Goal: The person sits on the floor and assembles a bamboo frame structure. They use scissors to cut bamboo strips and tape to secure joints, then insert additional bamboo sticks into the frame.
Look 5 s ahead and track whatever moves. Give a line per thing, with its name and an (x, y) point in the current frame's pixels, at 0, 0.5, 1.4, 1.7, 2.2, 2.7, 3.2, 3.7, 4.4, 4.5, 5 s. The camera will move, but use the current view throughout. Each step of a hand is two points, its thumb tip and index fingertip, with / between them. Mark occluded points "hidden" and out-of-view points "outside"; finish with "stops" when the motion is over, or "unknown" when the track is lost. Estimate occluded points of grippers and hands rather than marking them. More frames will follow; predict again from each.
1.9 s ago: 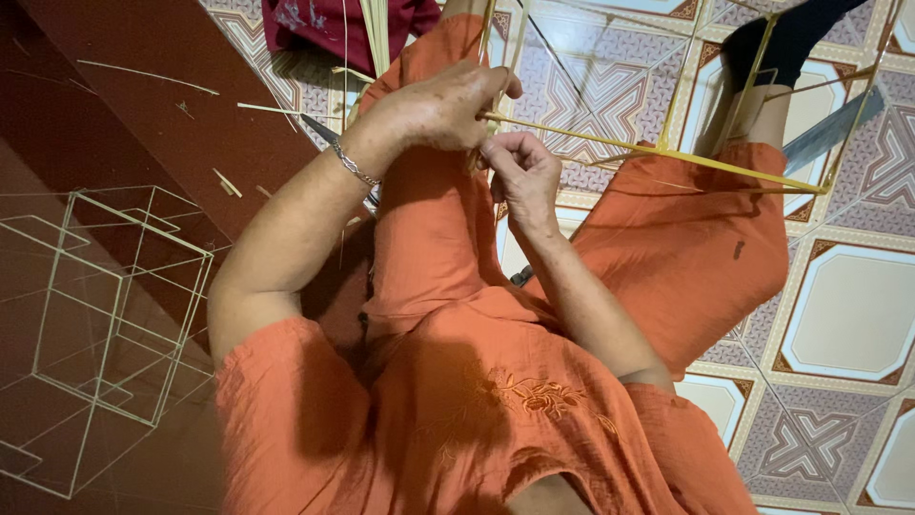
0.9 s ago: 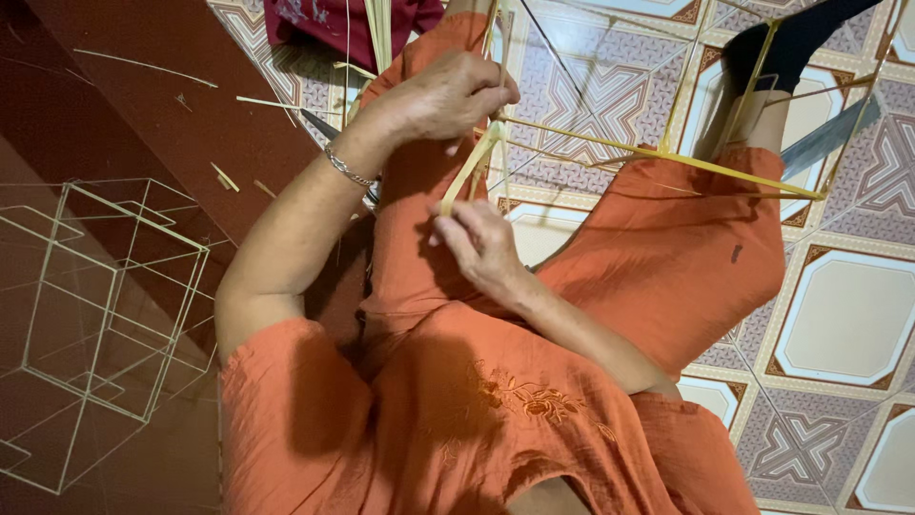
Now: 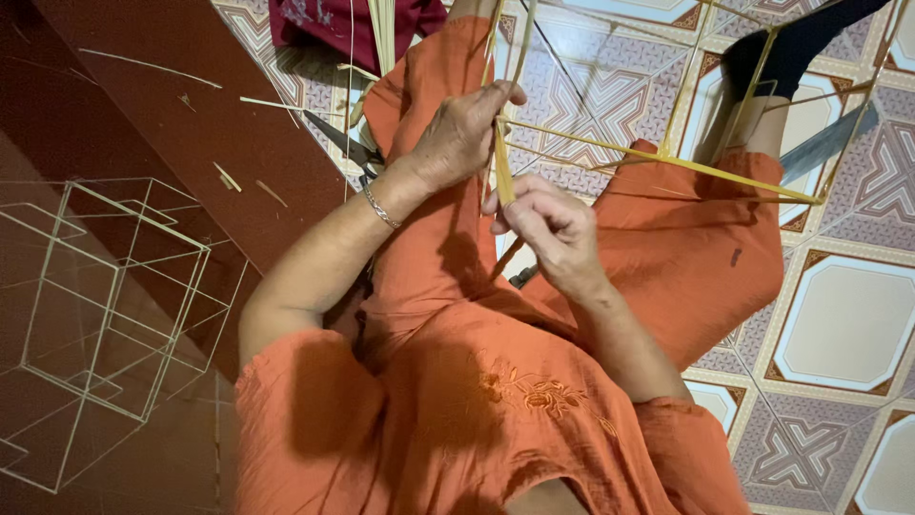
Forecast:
yellow-taped bamboo frame: (678, 94) (689, 95) (685, 88) (689, 87) (672, 104) (675, 119) (656, 129) (657, 104) (636, 35) (639, 29) (633, 19)
yellow tape strip: (503, 172) (679, 122) (599, 151) (648, 122) (528, 137) (545, 132) (533, 132) (531, 133) (543, 135) stops
left hand: (505, 114)/(518, 92) (503, 127)/(519, 102) (493, 127)/(511, 94) (525, 129)/(535, 110) (521, 129)/(522, 132) (484, 120)/(479, 115) (499, 140)/(488, 150) (483, 147)/(487, 148) (367, 46)/(355, 44) (367, 35)/(360, 34) (372, 20)/(371, 32)
right hand: (521, 206)/(509, 225) (709, 50)/(667, 63) (641, 129)/(617, 147) (690, 42)/(641, 54) (534, 176)/(545, 149) (551, 147)/(556, 151) (541, 145)/(548, 146) (539, 145)/(545, 147) (545, 154)/(544, 149) stops

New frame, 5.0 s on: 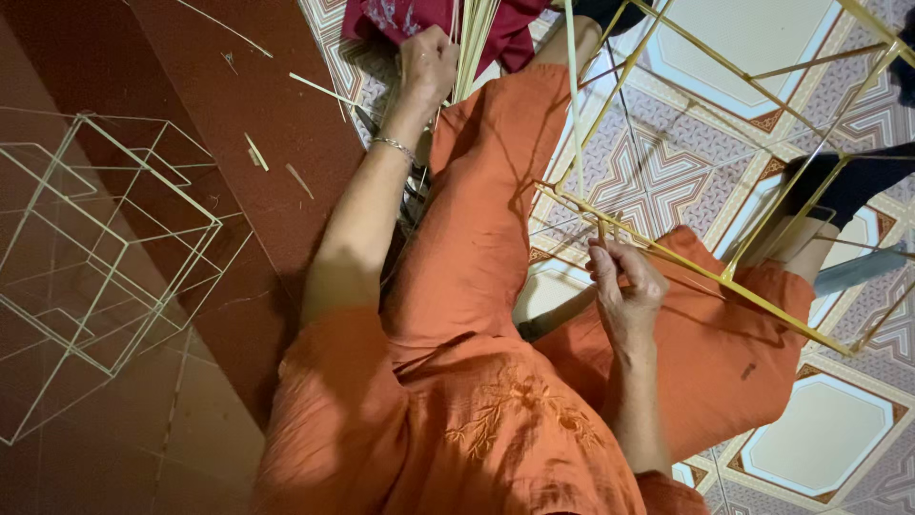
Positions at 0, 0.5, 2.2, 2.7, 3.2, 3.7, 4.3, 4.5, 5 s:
yellow-taped bamboo frame: (736, 157) (743, 158) (751, 166) (752, 161) (755, 156) (759, 158) (776, 196) (768, 206) (746, 206)
yellow tape strip: (602, 233) (601, 232) (597, 230) (600, 229) (603, 229) (600, 230) (609, 233) (599, 227) (579, 214)
thin bamboo stick: (455, 29) (438, 30) hidden hidden hidden (433, 73) (571, 143) (408, 41) (594, 134)
right hand: (596, 249)/(596, 242) (596, 250)/(595, 245) (592, 250)/(591, 243) (594, 252)/(594, 241) (594, 254)/(595, 242) (592, 257)/(592, 247) (602, 260)/(614, 245) (597, 254)/(604, 249) (577, 241)/(571, 236)

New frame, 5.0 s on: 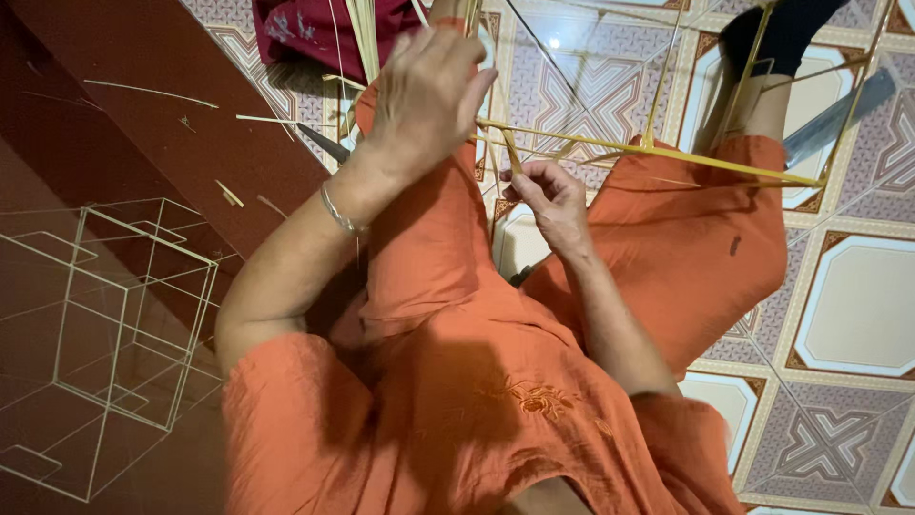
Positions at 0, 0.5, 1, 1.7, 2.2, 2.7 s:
yellow-taped bamboo frame: (665, 83) (670, 82) (676, 90) (663, 139) (668, 127) (685, 89)
yellow tape strip: (512, 152) (520, 146) (611, 156) hidden hidden (517, 135)
thin bamboo stick: (469, 64) (509, 73) (520, 126) (521, 156) (521, 138) (508, 86)
left hand: (499, 69)/(487, 60) (516, 69)/(514, 69) (520, 94)/(513, 90) (510, 99)/(500, 107) (519, 126)/(516, 116) (521, 107)/(530, 93)
right hand: (520, 178)/(514, 176) (530, 179)/(532, 182) (647, 89)/(607, 116) (541, 150)/(534, 146) (527, 162)/(530, 158) (514, 160)/(517, 152)

